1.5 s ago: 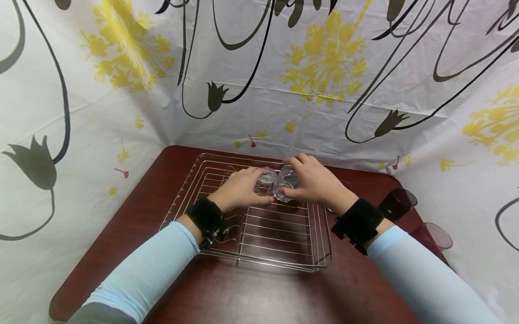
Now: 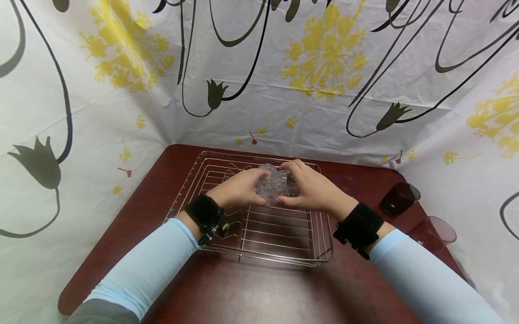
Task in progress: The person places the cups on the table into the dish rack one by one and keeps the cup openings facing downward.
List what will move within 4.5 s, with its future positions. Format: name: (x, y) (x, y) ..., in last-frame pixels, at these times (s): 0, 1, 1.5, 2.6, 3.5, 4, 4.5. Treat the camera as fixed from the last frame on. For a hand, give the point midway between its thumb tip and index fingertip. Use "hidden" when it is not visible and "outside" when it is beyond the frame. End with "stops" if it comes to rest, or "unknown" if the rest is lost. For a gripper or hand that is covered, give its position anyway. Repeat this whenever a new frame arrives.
clear faceted cup: (273, 185) (276, 191) (273, 195) (268, 201) (268, 201) (268, 202) (263, 207)
left hand: (272, 189) (276, 189) (278, 193) (275, 198) (277, 198) (281, 191) (285, 181)
right hand: (280, 185) (319, 173) (322, 177) (325, 181) (327, 182) (332, 182) (341, 182)

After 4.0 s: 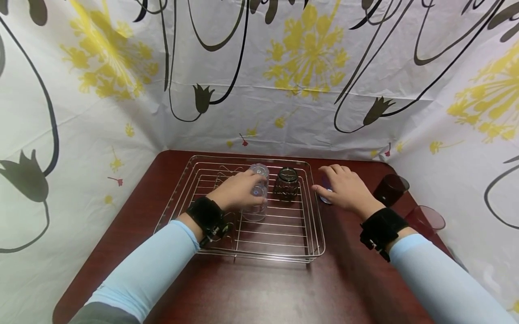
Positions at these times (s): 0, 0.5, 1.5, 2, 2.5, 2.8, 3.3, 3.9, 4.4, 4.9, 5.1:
clear faceted cup: (255, 202) (249, 211) stops
blue translucent cup: (327, 193) (327, 193) (327, 193) (320, 189) (319, 185) (315, 179) (293, 175) (258, 189) (237, 196) (243, 194) (247, 194)
left hand: (269, 190) (273, 181) (269, 182) (268, 183) (270, 183) (270, 183) (271, 182) (273, 183) (274, 191) stops
right hand: (319, 178) (329, 178) (326, 179) (331, 180) (335, 172) (332, 165) (317, 159) (289, 169) (271, 177) stops

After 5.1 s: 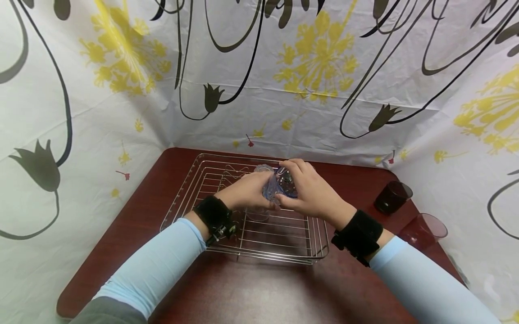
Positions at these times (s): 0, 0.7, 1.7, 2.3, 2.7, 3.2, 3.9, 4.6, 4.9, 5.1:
blue translucent cup: (280, 184) (281, 187) (285, 191) (287, 194) (288, 195) (291, 197) (294, 201) (293, 204) stops
left hand: (283, 194) (279, 190) (282, 190) (287, 191) (288, 192) (294, 195) (299, 198) stops
right hand: (281, 180) (290, 183) (310, 173) (332, 170) (333, 172) (337, 175) (342, 179) (341, 183) stops

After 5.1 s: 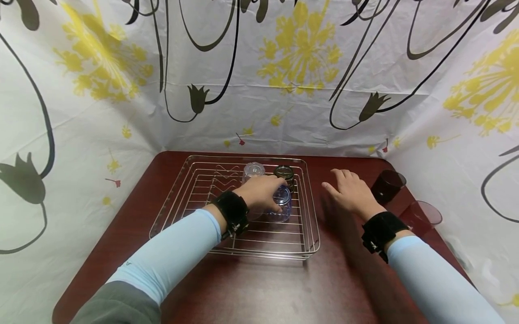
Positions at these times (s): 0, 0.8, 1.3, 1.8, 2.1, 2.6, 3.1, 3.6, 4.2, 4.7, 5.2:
blue translucent cup: (280, 203) (279, 204) (266, 207) stops
pink translucent cup: (420, 218) (420, 218) (420, 218) (420, 218) (420, 218) (392, 229) (389, 226) (372, 210) (315, 179) (270, 175) (234, 187)
left hand: (288, 198) (288, 194) (274, 182) (261, 179) (258, 179) (254, 179) (252, 181) (253, 180) (256, 181) (259, 183) (263, 184)
right hand: (332, 177) (337, 178) (364, 182) (396, 195) (401, 200) (406, 208) (404, 210) (385, 196) (339, 171) (304, 166) (272, 176)

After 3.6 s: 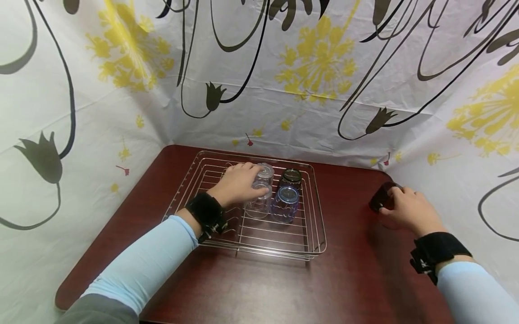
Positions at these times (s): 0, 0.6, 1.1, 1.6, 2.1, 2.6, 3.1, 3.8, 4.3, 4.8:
pink translucent cup: (391, 214) (351, 181) (315, 174) (285, 182) (273, 186) (274, 185) (271, 180) (243, 165) (226, 153) (213, 154)
left hand: (268, 179) (271, 180) (274, 183) (278, 184) (280, 188) (281, 190) (275, 184) (244, 167) (224, 154) (213, 150)
right hand: (390, 204) (350, 177) (319, 170) (289, 177) (275, 181) (275, 184) (283, 174) (321, 168) (333, 173) (340, 176)

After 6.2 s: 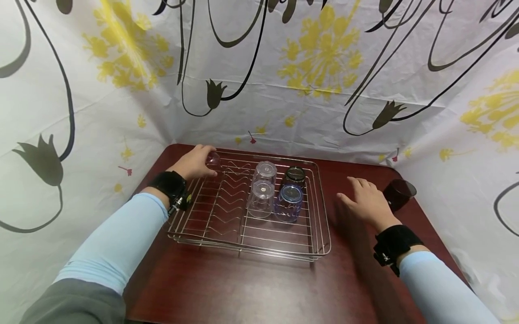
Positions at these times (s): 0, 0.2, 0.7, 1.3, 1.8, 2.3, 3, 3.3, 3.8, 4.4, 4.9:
dark smoky smooth cup: (399, 193) (399, 193) (399, 193) (399, 193) (399, 193) (399, 193) (380, 190) (380, 190) (374, 194) (336, 172) (295, 170)
left hand: (218, 161) (218, 162) (218, 165) (219, 162) (234, 165) (241, 171) (242, 174) unknown
right hand: (348, 186) (348, 187) (347, 186) (357, 183) (381, 182) (392, 179) (391, 182) (392, 183) (383, 185) (343, 165) (300, 166)

